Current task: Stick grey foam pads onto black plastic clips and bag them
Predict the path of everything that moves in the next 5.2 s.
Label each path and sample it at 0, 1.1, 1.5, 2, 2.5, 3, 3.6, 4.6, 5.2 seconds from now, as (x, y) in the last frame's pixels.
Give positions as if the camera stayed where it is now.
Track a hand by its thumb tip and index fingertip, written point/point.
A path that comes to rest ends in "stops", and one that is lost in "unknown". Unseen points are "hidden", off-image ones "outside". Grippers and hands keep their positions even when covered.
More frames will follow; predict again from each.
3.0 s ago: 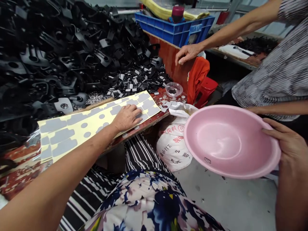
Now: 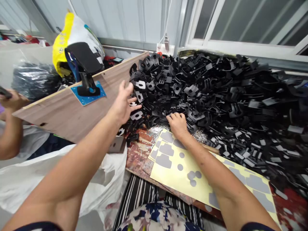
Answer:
black plastic clip: hidden (166, 141) (173, 145) (174, 155) (174, 156) (175, 158) (173, 158) hidden hidden
grey foam pad: (164, 161) (164, 161) (163, 166) (176, 162) (175, 162) (174, 164) (173, 163) hidden hidden
black plastic clip: hidden hidden hidden hidden hidden hidden hidden (214, 135) (168, 151)
left hand: (136, 91)/(134, 85) (168, 142)/(165, 130) (178, 146)/(178, 138) (170, 143)/(175, 145) (170, 145)/(176, 147) (172, 150)/(176, 147) (172, 152)/(174, 147) (148, 121)/(148, 115) (176, 154)/(174, 143)
right hand: (171, 119)/(167, 117) (177, 162)/(169, 158) (171, 184)/(165, 179) (185, 160)/(187, 159) (183, 160)/(184, 161) (183, 161)/(184, 162) (183, 161)/(183, 163) (223, 132)/(219, 130) (181, 158)/(173, 151)

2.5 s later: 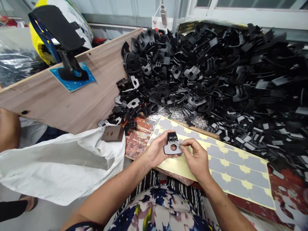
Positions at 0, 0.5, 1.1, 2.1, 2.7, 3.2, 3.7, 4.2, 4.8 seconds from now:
black plastic clip: hidden hidden hidden (215, 121) (166, 138) (170, 142) (173, 147) stops
grey foam pad: (166, 137) (166, 137) (166, 137) (166, 137) (166, 137) (175, 145) (187, 155) (175, 153) (173, 153)
left hand: (168, 132)/(175, 133) (171, 137)/(174, 133) (170, 138)/(173, 133) (143, 105)/(144, 100) (174, 139)/(172, 129) unknown
right hand: (182, 146)/(183, 147) (182, 147)/(183, 148) (181, 147)/(182, 148) (225, 117)/(221, 115) (180, 144)/(172, 138) unknown

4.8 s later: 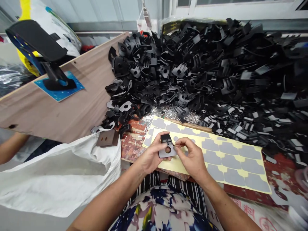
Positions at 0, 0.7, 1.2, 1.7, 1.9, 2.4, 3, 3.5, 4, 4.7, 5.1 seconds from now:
yellow sheet of grey pads: (207, 160) (207, 160) (207, 160) (207, 160) (207, 160) (190, 157) (161, 145) stops
black plastic clip: hidden hidden hidden hidden hidden hidden (203, 108) (171, 136) (168, 136) (171, 145) (171, 145)
grey foam pad: hidden hidden hidden hidden hidden hidden hidden hidden (163, 157) (174, 151) (173, 151)
left hand: (169, 144)/(169, 133) (109, 104)/(106, 92) (142, 135)/(141, 130) (144, 137)/(150, 129) (150, 123)/(155, 117) (153, 125)/(156, 120) (165, 142)/(168, 136) (173, 140)/(171, 123) (172, 138)/(170, 128) (167, 135)/(174, 134) (166, 135)/(173, 134)

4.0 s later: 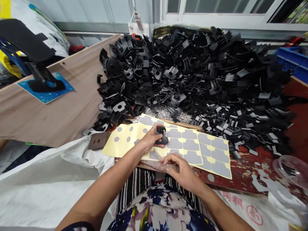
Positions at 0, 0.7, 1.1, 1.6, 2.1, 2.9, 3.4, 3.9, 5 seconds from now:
black plastic clip: (162, 135) (164, 144) (164, 144) (163, 144) (159, 146) (164, 149) (132, 147) (118, 117) hidden
grey foam pad: (156, 156) (167, 150) (166, 149) (163, 150) (161, 151) (164, 156) (136, 149) (119, 122) hidden
left hand: (165, 137)/(163, 128) (160, 134)/(167, 133) (159, 134)/(166, 133) (164, 143)/(165, 134) (164, 145)/(157, 137) (163, 149)/(165, 144) (135, 144)/(133, 140) (118, 116)/(116, 102) (156, 131)/(152, 123)
right hand: (168, 171)/(165, 170) (175, 146)/(177, 145) (174, 146)/(177, 145) (173, 146)/(174, 147) (169, 148)/(176, 133) (174, 147)/(172, 145) (167, 155)/(164, 158) (165, 144)/(162, 134) (175, 145)/(172, 145)

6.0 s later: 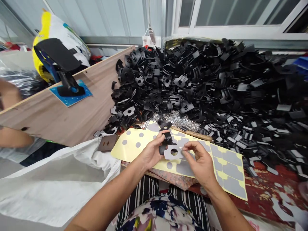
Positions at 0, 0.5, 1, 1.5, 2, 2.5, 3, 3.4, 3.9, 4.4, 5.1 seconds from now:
black plastic clip: (168, 145) (168, 147) (169, 147) (155, 156) (148, 140) (143, 126) (138, 114) stops
grey foam pad: (174, 152) (168, 152) (169, 155) (152, 162) (146, 141) (141, 126) (138, 115) stops
black plastic clip: hidden hidden hidden hidden (171, 126) (173, 141) (160, 146) (159, 133) (162, 139) (167, 147) (168, 154)
grey foam pad: hidden hidden hidden hidden hidden hidden hidden (169, 141) (175, 149) (168, 152) (168, 161)
left hand: (166, 135)/(169, 132) (164, 138)/(170, 136) (175, 149)/(167, 138) (159, 154)/(160, 145) (143, 137)/(144, 128) (116, 125)/(121, 126) (161, 147)/(158, 132) (161, 134)/(158, 124) (163, 131)/(163, 128) (163, 135)/(170, 135) (174, 159)/(172, 144)
right hand: (184, 151)/(185, 147) (178, 150)/(179, 149) (178, 152)/(177, 144) (173, 147)/(173, 145) (179, 130)/(174, 128) (185, 149)/(180, 145) (175, 158)/(165, 152) (180, 147)/(174, 143) (183, 147)/(185, 143) (177, 148)/(178, 147) (175, 154)/(182, 136)

